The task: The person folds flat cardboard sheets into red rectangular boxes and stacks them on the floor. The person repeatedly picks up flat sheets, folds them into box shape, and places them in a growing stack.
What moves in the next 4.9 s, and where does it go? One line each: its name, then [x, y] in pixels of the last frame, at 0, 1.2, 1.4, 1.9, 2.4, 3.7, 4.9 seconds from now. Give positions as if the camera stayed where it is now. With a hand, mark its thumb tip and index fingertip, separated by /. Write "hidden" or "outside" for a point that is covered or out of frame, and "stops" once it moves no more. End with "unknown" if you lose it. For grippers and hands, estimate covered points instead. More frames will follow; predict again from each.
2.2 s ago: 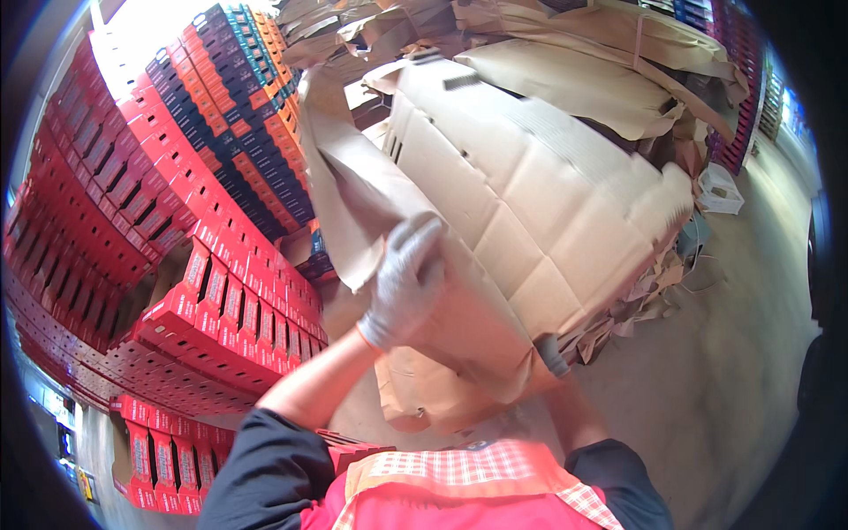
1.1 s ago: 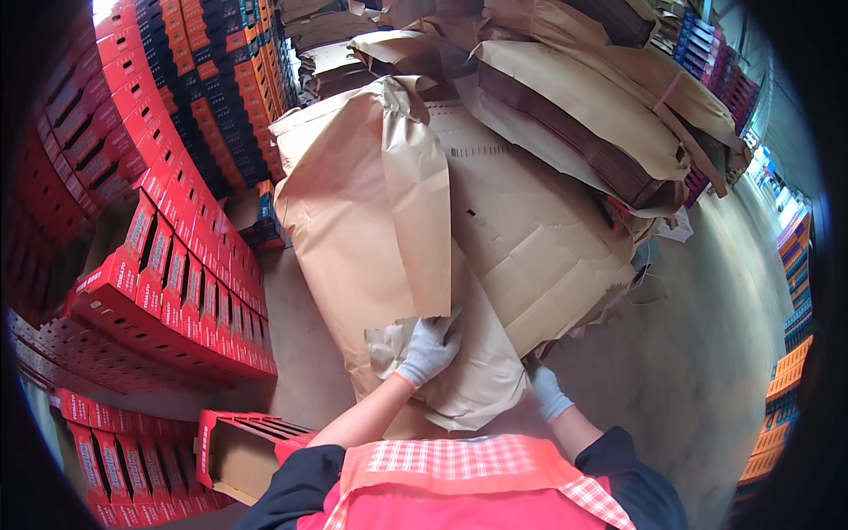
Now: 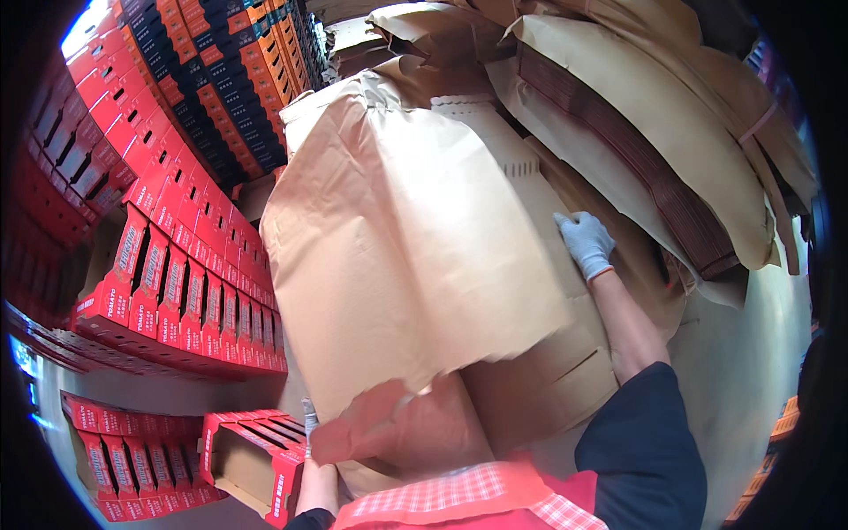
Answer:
brown wrapping paper: [398, 265] [179, 412] [186, 492] [593, 455] [720, 413] hidden hidden
stack of flat cardboard sheets: [537, 291] [416, 322] stops
red fold-up cardboard tomato box: hidden [403, 272] [403, 272] [403, 272] [403, 272] hidden [359, 295]
left hand: [309, 404]/[323, 395] [264, 501]/[279, 479] outside [549, 504]/[553, 484] [627, 383]/[640, 351] [554, 480]/[529, 486] [355, 507]/[320, 507]
right hand: [553, 218]/[574, 217] [285, 523]/[284, 464] [343, 523]/[341, 489] [656, 510]/[666, 495] [691, 481]/[695, 484] [719, 226]/[715, 221] [513, 313]/[517, 278]

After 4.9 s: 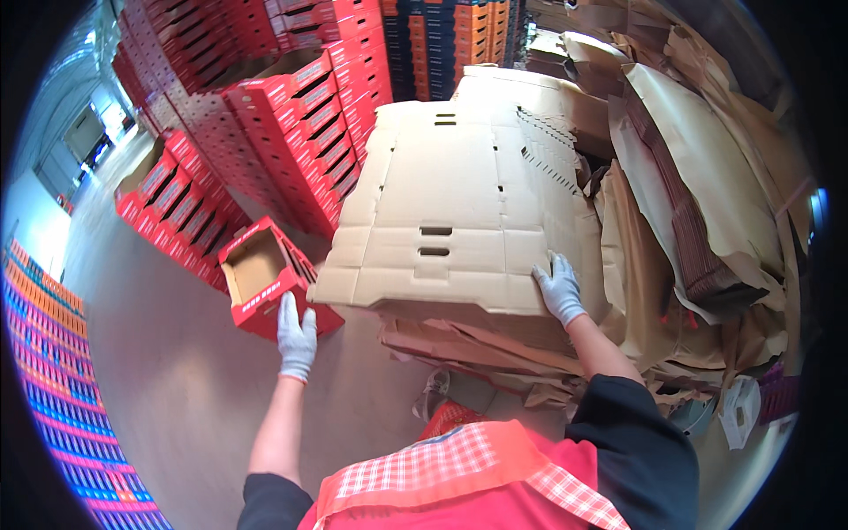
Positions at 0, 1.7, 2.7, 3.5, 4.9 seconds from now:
red fold-up cardboard tomato box: [441, 192] [478, 186] [455, 198] [438, 212] [386, 165]
left hand: [311, 313]/[289, 294] [400, 200]/[385, 201] [347, 237]/[368, 220] [363, 254]/[366, 251] [451, 157]/[441, 106]
right hand: [533, 270]/[554, 253] [559, 238]/[580, 228] [568, 258]/[550, 237] [478, 295]/[480, 272] [474, 91]/[490, 78]

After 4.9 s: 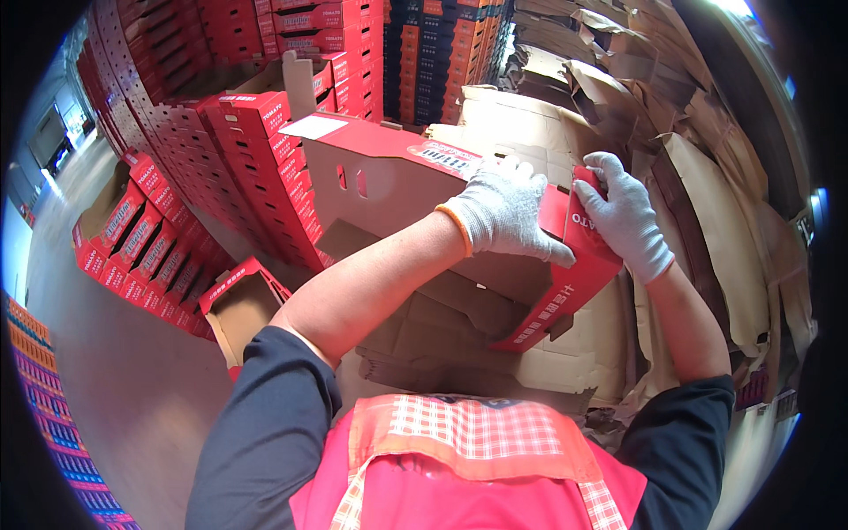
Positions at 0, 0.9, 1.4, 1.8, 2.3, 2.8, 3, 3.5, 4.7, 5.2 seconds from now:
red fold-up cardboard tomato box: [437, 232] [422, 238] [428, 243] [438, 234] [532, 225] [556, 221] [547, 214] [542, 214] [511, 263] [511, 317]
left hand: [562, 265]/[530, 186] [553, 295]/[528, 204] [562, 278]/[532, 188] [481, 252]/[485, 182] [509, 337]/[534, 262] [585, 342]/[585, 228] [584, 343]/[560, 226] [579, 356]/[572, 264] [423, 306]/[447, 288] [383, 398]/[418, 379]
right hand: [577, 183]/[589, 167] [536, 175]/[551, 189] [531, 171]/[540, 187] [517, 216]/[514, 162] [535, 300]/[531, 300] [598, 252]/[603, 228] [565, 285]/[581, 265] [512, 259]/[509, 228] [550, 353]/[546, 318] [558, 441]/[543, 409]

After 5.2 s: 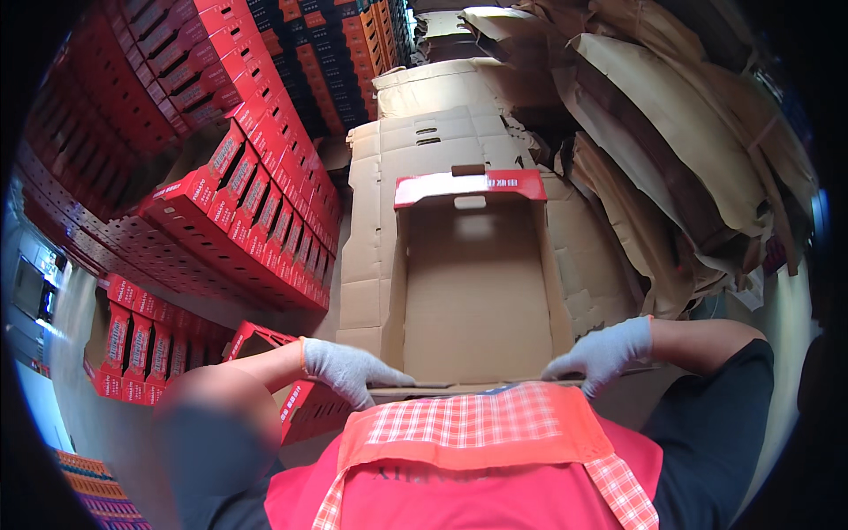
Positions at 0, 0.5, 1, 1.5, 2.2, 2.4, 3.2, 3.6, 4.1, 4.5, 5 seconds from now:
red fold-up cardboard tomato box: [474, 291] [477, 242] [446, 222] [415, 240] [413, 244] [405, 242] [518, 182] [509, 187] [438, 222] [376, 264] [230, 374]
left hand: [379, 414]/[411, 382] [390, 277]/[393, 262] [501, 338]/[511, 327] [520, 248]/[462, 178] [510, 221]/[448, 130] [413, 197]/[403, 152] [596, 294]/[571, 193] [609, 308]/[537, 202] [470, 341]/[422, 278] [354, 439]/[333, 433] [339, 418]/[333, 416]
right hand: [570, 399]/[548, 368] [553, 266]/[552, 242] [492, 228]/[473, 182] [503, 135]/[516, 112] [462, 164]/[464, 155] [451, 222]/[429, 164] [621, 156]/[609, 146] [544, 223]/[562, 213] [449, 197]/[434, 191] [437, 345]/[402, 301] [295, 399]/[262, 381]

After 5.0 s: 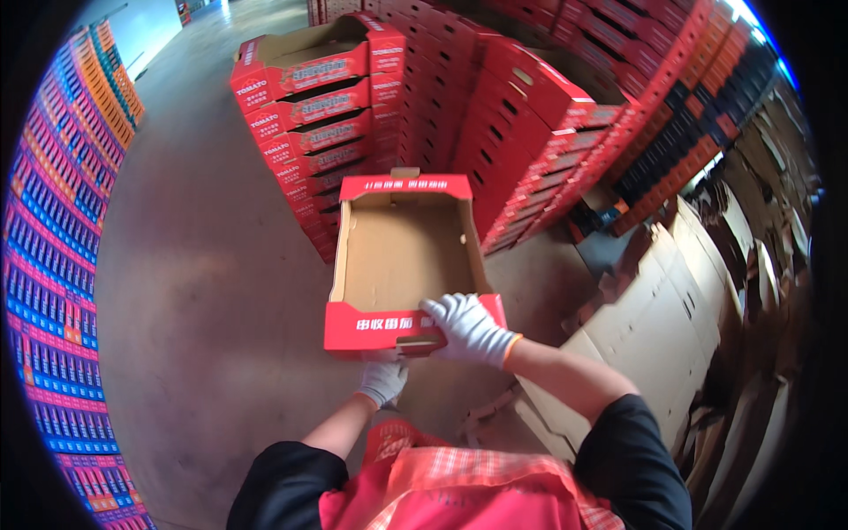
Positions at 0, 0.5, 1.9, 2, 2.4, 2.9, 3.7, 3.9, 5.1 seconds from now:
red fold-up cardboard tomato box: [408, 258] [387, 260] [405, 260] stops
red fold-up cardboard tomato box: [643, 344] [643, 344] [649, 379] [654, 385] [640, 386] [655, 400] [657, 406] [647, 395] [679, 378]
left hand: [404, 374]/[397, 364] [395, 375]/[395, 369] [601, 310]/[595, 316] [601, 300]/[601, 313] [615, 383]/[620, 350] [586, 379]/[607, 382] [612, 383]/[623, 350] [608, 369]/[604, 347] [702, 465]/[722, 402]
right hand: [435, 353]/[429, 304] [399, 336]/[395, 309] [653, 448]/[670, 449] [663, 458]/[666, 453] [617, 422]/[642, 413] [633, 483]/[638, 477] [650, 460]/[669, 445] [658, 448]/[663, 440] [751, 418]/[745, 426]

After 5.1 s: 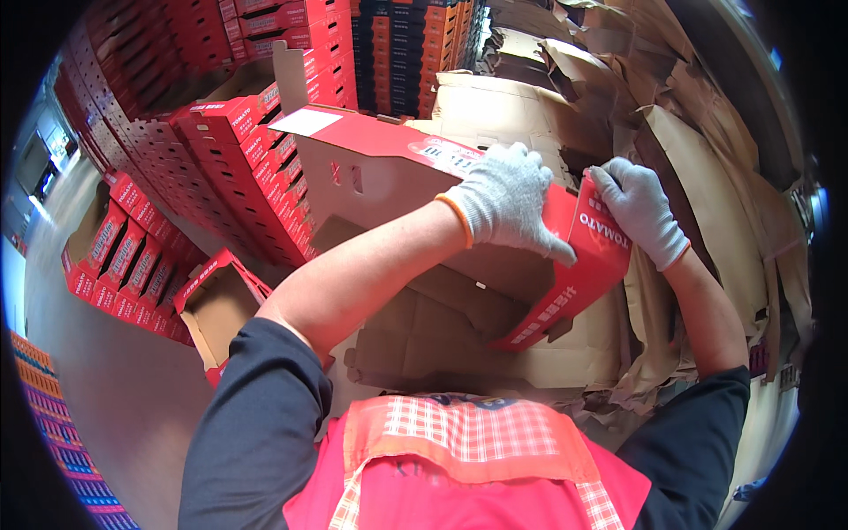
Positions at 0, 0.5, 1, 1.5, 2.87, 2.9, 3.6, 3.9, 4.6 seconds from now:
red fold-up cardboard tomato box: [437, 219] [425, 229] [478, 223] [554, 213] [477, 251] [474, 258] [494, 287] [484, 272] [510, 224]
left hand: [562, 265]/[525, 192] [554, 235]/[529, 164] [403, 398]/[390, 277] [589, 337]/[612, 264] [386, 284]/[398, 247] [367, 269]/[384, 231] [395, 395]/[429, 361] [377, 302]/[387, 272] [482, 339]/[497, 339]
right hand: [595, 170]/[602, 182] [521, 171]/[529, 176] [583, 212]/[575, 208] [632, 226]/[626, 214] [552, 255]/[545, 245] [554, 273]/[545, 257] [547, 383]/[543, 368] [551, 360]/[548, 330] [569, 249]/[561, 196]

